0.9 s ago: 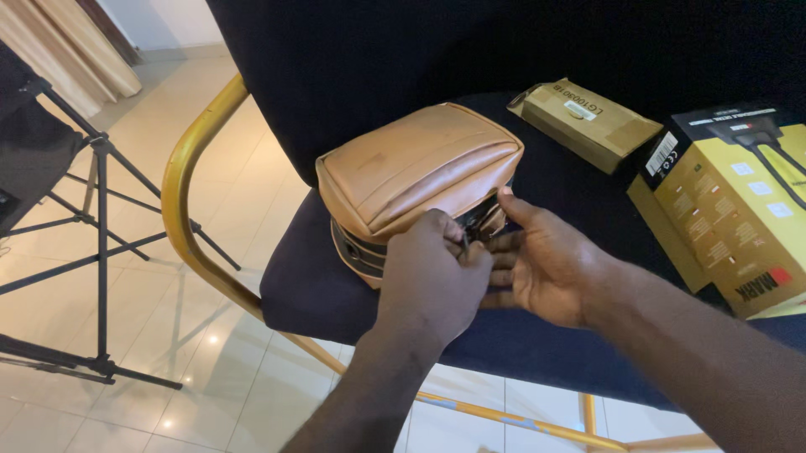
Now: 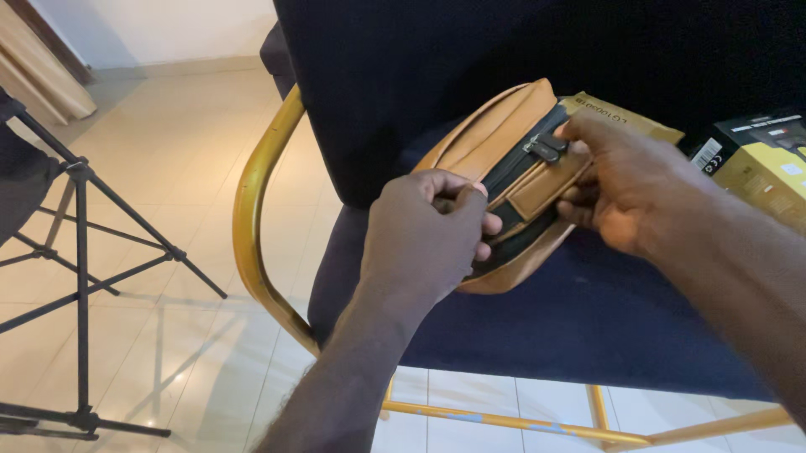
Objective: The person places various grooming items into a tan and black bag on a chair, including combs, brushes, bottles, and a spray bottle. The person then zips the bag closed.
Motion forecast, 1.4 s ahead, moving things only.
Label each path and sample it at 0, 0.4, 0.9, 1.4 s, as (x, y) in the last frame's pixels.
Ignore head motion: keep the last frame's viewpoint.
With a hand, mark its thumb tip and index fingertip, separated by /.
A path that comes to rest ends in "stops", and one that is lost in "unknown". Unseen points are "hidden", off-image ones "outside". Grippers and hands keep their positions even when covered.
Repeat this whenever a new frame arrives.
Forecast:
tan and black zippered bag: (516, 186) (492, 238) (505, 247) (538, 241)
left hand: (481, 196)/(482, 198) (451, 160)/(410, 160) (522, 246)/(437, 189) (560, 234)/(460, 215)
right hand: (563, 124)/(565, 151) (514, 153)/(519, 164) (534, 247)/(543, 201) (576, 255)/(571, 208)

